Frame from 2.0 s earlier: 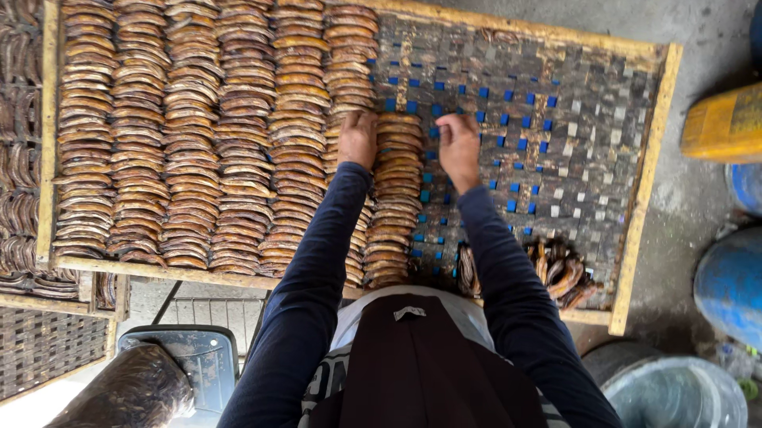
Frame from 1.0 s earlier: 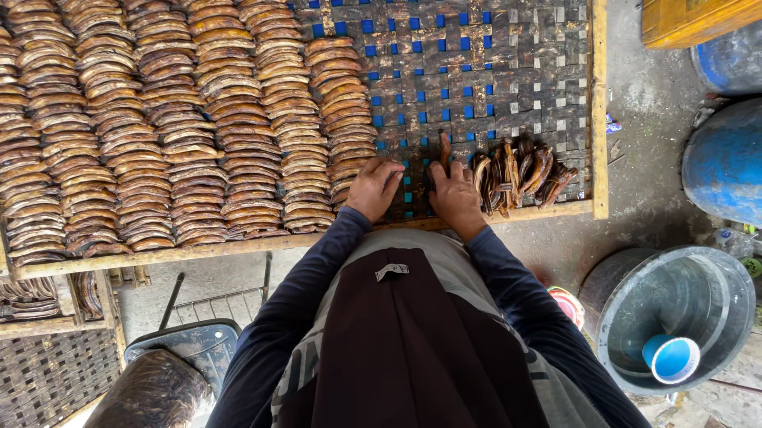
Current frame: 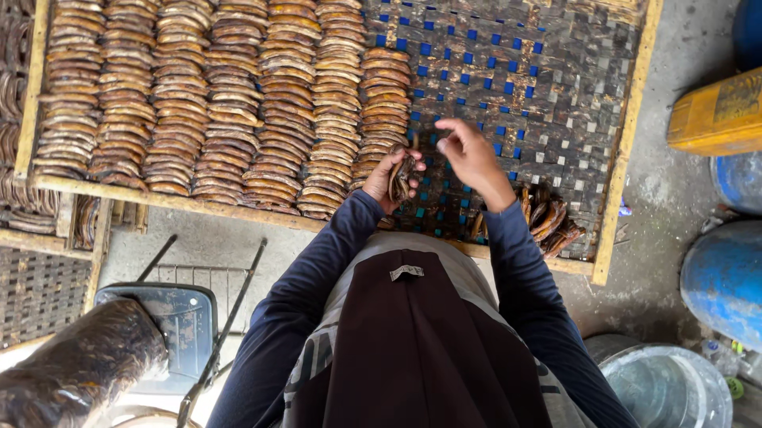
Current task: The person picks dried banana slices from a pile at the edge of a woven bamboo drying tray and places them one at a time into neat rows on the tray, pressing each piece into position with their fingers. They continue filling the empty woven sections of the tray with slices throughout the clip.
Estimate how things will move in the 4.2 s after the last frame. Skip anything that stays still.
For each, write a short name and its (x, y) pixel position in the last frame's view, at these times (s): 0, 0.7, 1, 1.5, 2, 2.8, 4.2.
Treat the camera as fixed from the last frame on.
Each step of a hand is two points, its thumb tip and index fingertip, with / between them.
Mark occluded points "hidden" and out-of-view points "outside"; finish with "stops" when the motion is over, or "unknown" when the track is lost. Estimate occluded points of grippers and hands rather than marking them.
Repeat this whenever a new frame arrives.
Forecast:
bunch of dried banana slices: (400, 177) (369, 191) (372, 176) (363, 190) (345, 202) (370, 139) (348, 147)
dried banana slice: hidden hidden hidden (382, 62) (385, 50) (391, 45) (391, 45)
dried banana slice: hidden hidden hidden hidden hidden (374, 125) (403, 96)
left hand: (398, 150)/(415, 157) (356, 169)/(369, 164) (391, 170)/(382, 158) (364, 179)/(364, 170) (349, 194)/(349, 193) (356, 128)/(369, 120) (340, 127)/(346, 120)
right hand: (441, 143)/(439, 125) (417, 159)/(422, 155) (401, 180)/(402, 168) (400, 65)/(400, 60) (397, 47)/(391, 41) (378, 141)/(377, 113) (415, 100)/(415, 94)

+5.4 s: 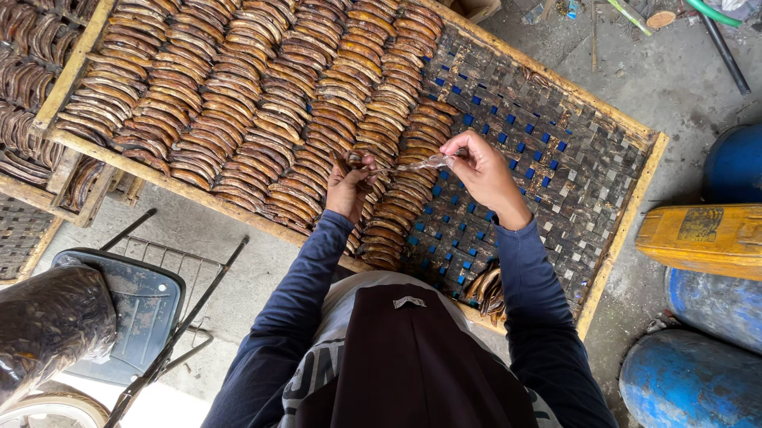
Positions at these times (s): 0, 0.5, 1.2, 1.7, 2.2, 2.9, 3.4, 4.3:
bunch of dried banana slices: (355, 168) (402, 150) (397, 119) (397, 87) (396, 102) (388, 133) (383, 118) (399, 86)
dried banana slice: (423, 164) (426, 177) (426, 133) (430, 106) (427, 115) (429, 113) (429, 113) hidden
dried banana slice: hidden hidden hidden hidden hidden (407, 127) (423, 125) (432, 108)
left hand: (363, 171)/(361, 157) (426, 172)/(428, 149) (418, 119)/(413, 123) (415, 92)/(403, 86) (406, 115)/(393, 101) (385, 113)/(396, 112) (404, 127)/(399, 122) (419, 89)/(405, 78)
right hand: (449, 159)/(450, 153) (432, 181)/(434, 166) (424, 155)/(428, 138) (443, 107)/(448, 102) (441, 120)/(453, 113) (413, 143)/(418, 126) (442, 124)/(441, 118) (463, 116)/(454, 102)

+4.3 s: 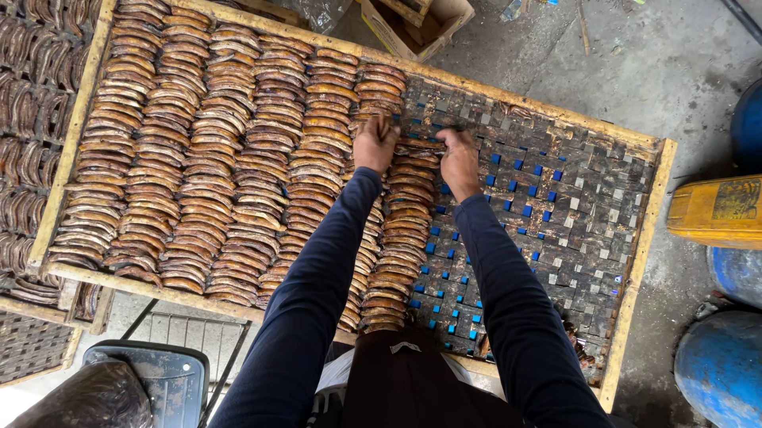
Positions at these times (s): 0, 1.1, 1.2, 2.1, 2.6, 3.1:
bunch of dried banana slices: (380, 127) (373, 120) (373, 120) (382, 134) (396, 140) (395, 137)
left hand: (401, 127)/(385, 116) (397, 120)/(387, 114) (395, 119)/(385, 113) (397, 133)/(402, 128) (392, 121)/(413, 116) (385, 123)/(407, 120)
right hand: (451, 143)/(439, 132) (427, 131)/(428, 122) (428, 132)/(429, 124) (411, 127)/(411, 118) (403, 143)/(407, 139) (399, 146)/(401, 140)

